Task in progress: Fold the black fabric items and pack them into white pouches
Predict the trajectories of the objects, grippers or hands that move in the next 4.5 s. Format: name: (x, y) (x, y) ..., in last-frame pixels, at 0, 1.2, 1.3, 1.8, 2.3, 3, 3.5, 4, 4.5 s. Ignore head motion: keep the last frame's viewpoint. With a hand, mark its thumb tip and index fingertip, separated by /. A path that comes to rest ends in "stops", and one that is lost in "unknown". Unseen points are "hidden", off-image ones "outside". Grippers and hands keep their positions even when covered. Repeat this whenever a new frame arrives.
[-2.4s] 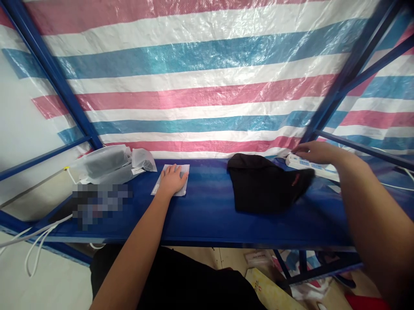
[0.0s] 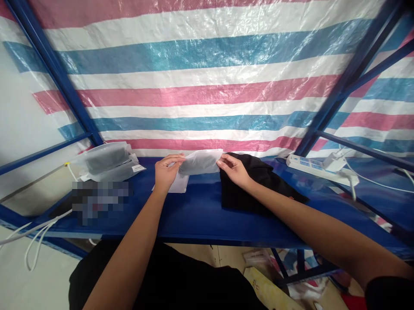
frosted white pouch: (201, 162) (206, 170) (207, 169) (201, 163) (202, 166) (210, 164) (204, 160) (174, 168) (174, 174)
black fabric item with orange logo: hidden hidden hidden hidden (206, 169) (211, 164) (211, 161) (226, 159) (218, 164)
left hand: (181, 161)/(186, 160) (209, 170)/(211, 169) (206, 168)/(209, 167) (180, 157)/(182, 157) (195, 164)/(197, 163) (200, 164)/(194, 177) (191, 157)/(189, 168) (167, 160)/(165, 162) (171, 169)/(167, 159)
right hand: (217, 164)/(216, 160) (215, 172)/(206, 168) (215, 170)/(207, 166) (223, 155)/(221, 157) (212, 171)/(207, 161) (212, 169)/(213, 167) (216, 161)/(217, 162) (232, 155)/(231, 157) (222, 158)/(221, 159)

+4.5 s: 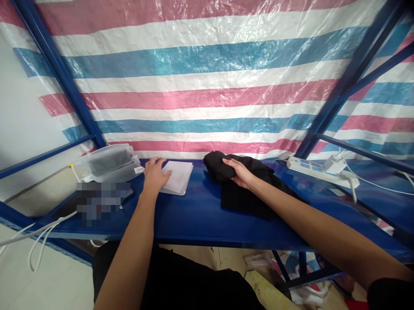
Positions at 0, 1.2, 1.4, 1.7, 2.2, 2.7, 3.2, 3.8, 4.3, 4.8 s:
frosted white pouch: (175, 176) (166, 176) (166, 176) (166, 176) (166, 176) (166, 176) (166, 176) (172, 177) (174, 178) (173, 181)
black fabric item with orange logo: (219, 166) (205, 190) (203, 191) (202, 190) (205, 181) (275, 164) (255, 181) stops
left hand: (173, 170)/(168, 160) (201, 167)/(201, 165) (206, 172)/(205, 167) (209, 175)/(207, 162) (190, 156)/(192, 155) (222, 126)/(223, 134) (205, 155)/(201, 154) (184, 171)/(181, 166) (181, 173)/(176, 168) (138, 158)/(120, 147)
right hand: (223, 160)/(222, 161) (217, 163)/(219, 155) (213, 168)/(216, 151) (213, 174)/(206, 156) (217, 161)/(217, 159) (286, 119)/(284, 114) (260, 161)/(265, 155) (194, 187)/(185, 177) (192, 194)/(184, 189) (192, 193)/(184, 190)

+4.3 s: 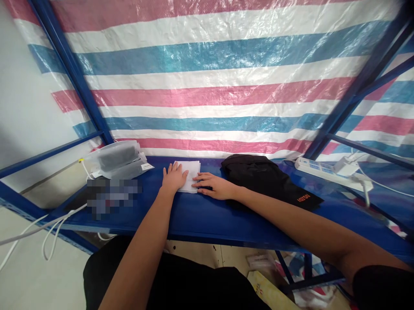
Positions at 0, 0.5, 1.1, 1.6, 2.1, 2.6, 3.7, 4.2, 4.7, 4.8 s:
frosted white pouch: (117, 155) (118, 157) (123, 157) (164, 151) (197, 166) (202, 170) (199, 163) stops
left hand: (187, 171)/(182, 166) (146, 155)/(129, 144) (147, 155)/(134, 146) (180, 153)/(180, 152) (189, 159)/(176, 144) (188, 169)/(185, 161) (192, 160)/(191, 161) stops
right hand: (199, 192)/(191, 187) (199, 192)/(191, 188) (199, 192)/(191, 188) (199, 180)/(204, 153) (213, 162)/(215, 164) (213, 163)/(211, 161) (209, 165)/(208, 164) (213, 164)/(212, 163) (212, 167)/(206, 164) (212, 167)/(206, 165)

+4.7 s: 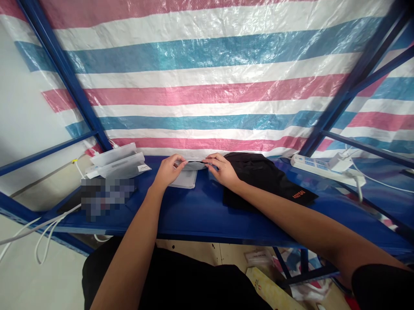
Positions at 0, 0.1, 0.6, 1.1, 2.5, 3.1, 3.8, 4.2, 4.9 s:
frosted white pouch: (195, 164) (195, 164) (195, 163) (195, 163) (199, 165) (207, 161) (200, 154) (196, 153) (181, 150)
black fabric item with orange logo: hidden hidden (194, 164) (196, 164) (199, 163) (209, 162) (212, 156) (215, 149) (205, 164)
left hand: (187, 162)/(185, 163) (187, 161)/(186, 162) (186, 161)/(186, 161) (189, 162)/(187, 162) (192, 168)/(199, 154) (196, 161)/(197, 159) (187, 152)/(184, 156) (183, 154)/(183, 161) (186, 156)/(173, 143)
right hand: (208, 166)/(202, 163) (208, 165)/(202, 164) (210, 166)/(202, 166) (207, 166)/(202, 165) (202, 171)/(198, 162) (204, 168)/(204, 159) (215, 153)/(212, 153) (217, 150)/(216, 150) (208, 163)/(207, 161)

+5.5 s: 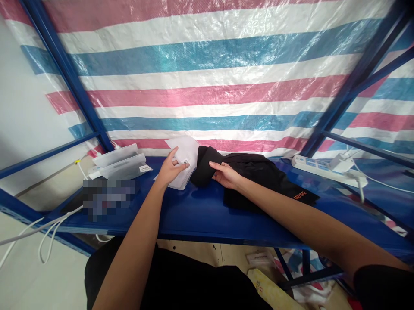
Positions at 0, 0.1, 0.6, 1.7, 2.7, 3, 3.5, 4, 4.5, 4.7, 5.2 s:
frosted white pouch: (182, 155) (180, 160) (175, 169) (169, 171) (169, 171) (169, 171) (169, 171) (169, 171) (176, 172) (173, 172) (176, 175)
black fabric item with orange logo: (206, 165) (204, 171) (205, 174) (210, 166) (193, 166) (208, 155) (272, 151) (255, 177) stops
left hand: (189, 163)/(179, 148) (180, 154)/(173, 148) (167, 160)/(165, 150) (199, 165)/(196, 153) (175, 143)/(175, 145) (202, 126)/(201, 130) (216, 92)/(225, 101) (208, 143)/(206, 141) (178, 169)/(169, 163) (181, 172)/(177, 167) (187, 173)/(186, 169)
right hand: (209, 164)/(208, 163) (206, 170)/(206, 168) (208, 168)/(205, 170) (223, 150)/(206, 160) (219, 156)/(222, 145) (223, 146)/(221, 145) (301, 117)/(297, 121) unknown

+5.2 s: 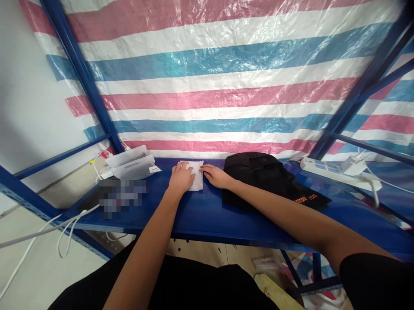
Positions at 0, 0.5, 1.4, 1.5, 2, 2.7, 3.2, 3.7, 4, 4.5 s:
frosted white pouch: (135, 166) (135, 166) (135, 166) (135, 166) (139, 170) (201, 161) (195, 165) (197, 167) (195, 162) (199, 162)
left hand: (195, 174)/(194, 170) (204, 178)/(201, 171) (194, 170)/(189, 166) (182, 165)/(178, 161) (162, 169)/(157, 161) (190, 163)/(196, 161) (183, 162)/(188, 158) (196, 163)/(199, 162) (176, 157)/(178, 156) (188, 159)/(191, 158)
right hand: (205, 174)/(197, 172) (207, 175)/(198, 169) (206, 174)/(198, 167) (206, 174)/(199, 166) (206, 175)/(200, 166) (210, 165)/(214, 151) (210, 158)/(210, 159) (207, 161)/(205, 162) (215, 154)/(214, 157) (206, 164)/(203, 162)

